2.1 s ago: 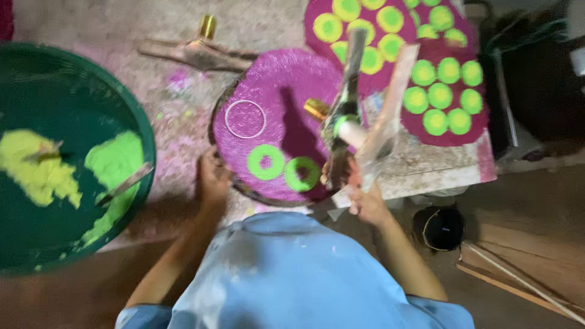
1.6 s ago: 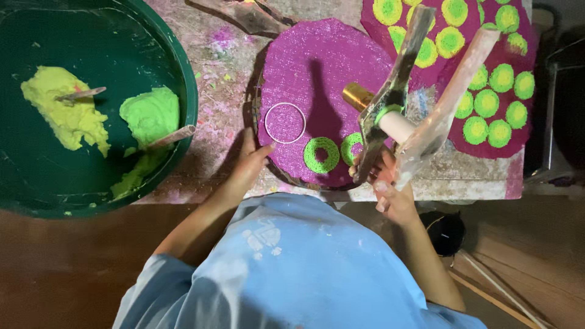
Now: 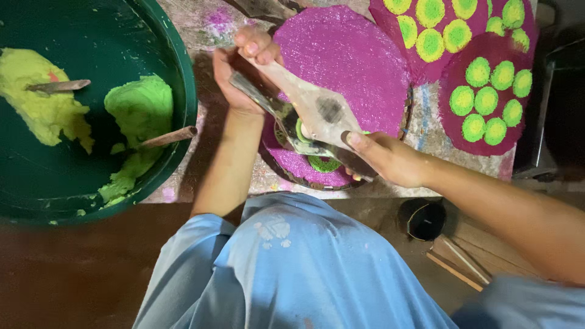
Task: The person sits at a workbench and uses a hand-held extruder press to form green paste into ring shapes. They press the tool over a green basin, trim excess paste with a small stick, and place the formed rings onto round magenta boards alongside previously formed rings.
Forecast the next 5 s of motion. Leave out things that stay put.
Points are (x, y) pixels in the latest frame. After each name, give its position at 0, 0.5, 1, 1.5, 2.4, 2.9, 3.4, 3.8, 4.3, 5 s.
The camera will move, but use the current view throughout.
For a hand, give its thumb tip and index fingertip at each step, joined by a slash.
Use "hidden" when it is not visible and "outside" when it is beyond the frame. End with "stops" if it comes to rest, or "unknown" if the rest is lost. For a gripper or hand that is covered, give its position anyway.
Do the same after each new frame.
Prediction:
wooden extruder press with brass barrel and white plunger: (315, 114) (307, 101) (395, 122) (439, 122) (309, 59) (320, 51) (339, 64) (428, 87) (447, 123) (442, 138)
thin white guide ring: (292, 133) (292, 133) (292, 133) (301, 95) (299, 85) (299, 85) (299, 85) (301, 85) (301, 83) (331, 109)
left hand: (214, 40)/(240, 38) (203, 11)/(239, 17) (304, 115)/(295, 62) (297, 122)/(291, 52) outside outside outside (321, 80)/(323, 74) (308, 103)/(295, 44) (316, 126)/(315, 111)
right hand: (355, 134)/(350, 166) (342, 128)/(340, 144) (433, 146)/(411, 159) (469, 169)/(411, 158) (345, 78)/(348, 112) (345, 72)/(350, 78) (374, 83)/(372, 94) (454, 119)/(406, 118) (461, 156)/(426, 130) (449, 173)/(418, 152)

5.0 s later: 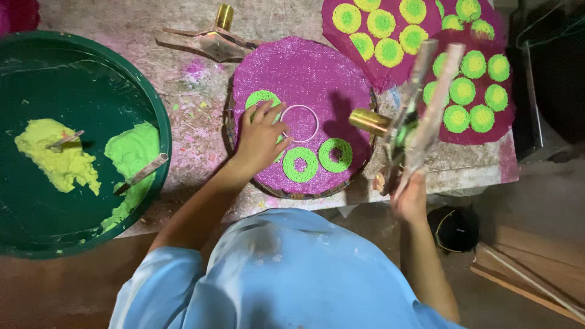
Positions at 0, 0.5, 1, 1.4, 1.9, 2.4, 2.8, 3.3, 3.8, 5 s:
wooden extruder press with brass barrel and white plunger: (409, 131) (308, 104) (309, 102) (294, 107) (381, 89) (430, 130) (317, 196) (211, 317) (18, 229) outside
thin white guide ring: (299, 123) (296, 126) (296, 126) (296, 126) (298, 124) (319, 110) (339, 108) stops
wooden stick with green paste on its tip: (143, 173) (143, 173) (143, 173) (143, 173) (143, 173) (143, 173) (143, 173) (143, 173) (143, 173) (98, 155)
left hand: (291, 142)/(288, 128) (242, 40)/(257, 57) (244, 46)/(253, 65) (225, 44)/(234, 63) (316, 129)/(296, 80) (324, 135)/(318, 77) (332, 239)/(362, 193) (203, 281)/(216, 260) outside/(31, 220) (26, 161)/outside
right hand: (423, 163)/(392, 149) (344, 109)/(356, 143) (338, 109)/(350, 121) (318, 117)/(328, 119) (408, 116)/(400, 136) (439, 164)/(406, 166) (381, 223)/(396, 193) (274, 286)/(268, 249) (59, 128)/(49, 139) (125, 168)/(104, 144)

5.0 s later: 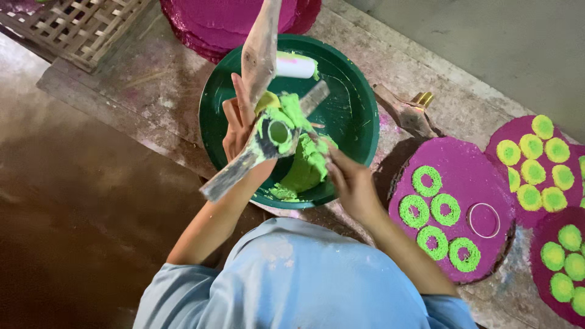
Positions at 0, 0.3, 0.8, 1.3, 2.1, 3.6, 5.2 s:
wooden extruder press with brass barrel and white plunger: (272, 123) (250, 109) (224, 122) (219, 125) (276, 140) (286, 129) (235, 100)
wooden stick with green paste on its tip: (320, 146) (293, 170) (306, 174) (317, 177) (351, 146) (317, 133) (308, 127)
left hand: (288, 124)/(227, 80) (262, 111)/(227, 77) (245, 119)/(229, 108) (237, 112)/(197, 90) (283, 150)/(285, 120) (291, 136)/(276, 91) (240, 110)/(246, 98)
right hand: (330, 167)/(329, 142) (312, 177)/(302, 156) (308, 168)/(293, 156) (336, 185)/(323, 176) (375, 155)/(360, 146) (332, 153)/(330, 148) (331, 151)/(318, 126)

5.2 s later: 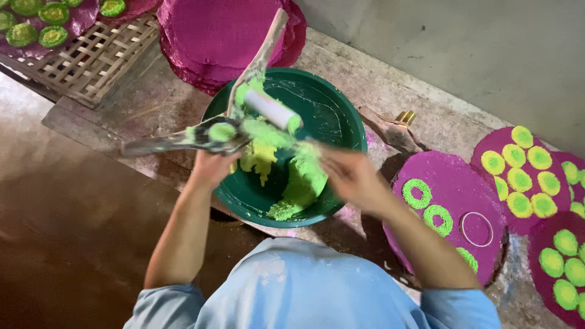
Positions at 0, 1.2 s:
wooden extruder press with brass barrel and white plunger: (229, 126) (276, 160)
wooden stick with green paste on its tip: (297, 146) (312, 169)
left hand: (234, 135)/(239, 124) (277, 161)/(262, 121)
right hand: (320, 168)/(307, 145) (329, 178)/(330, 178)

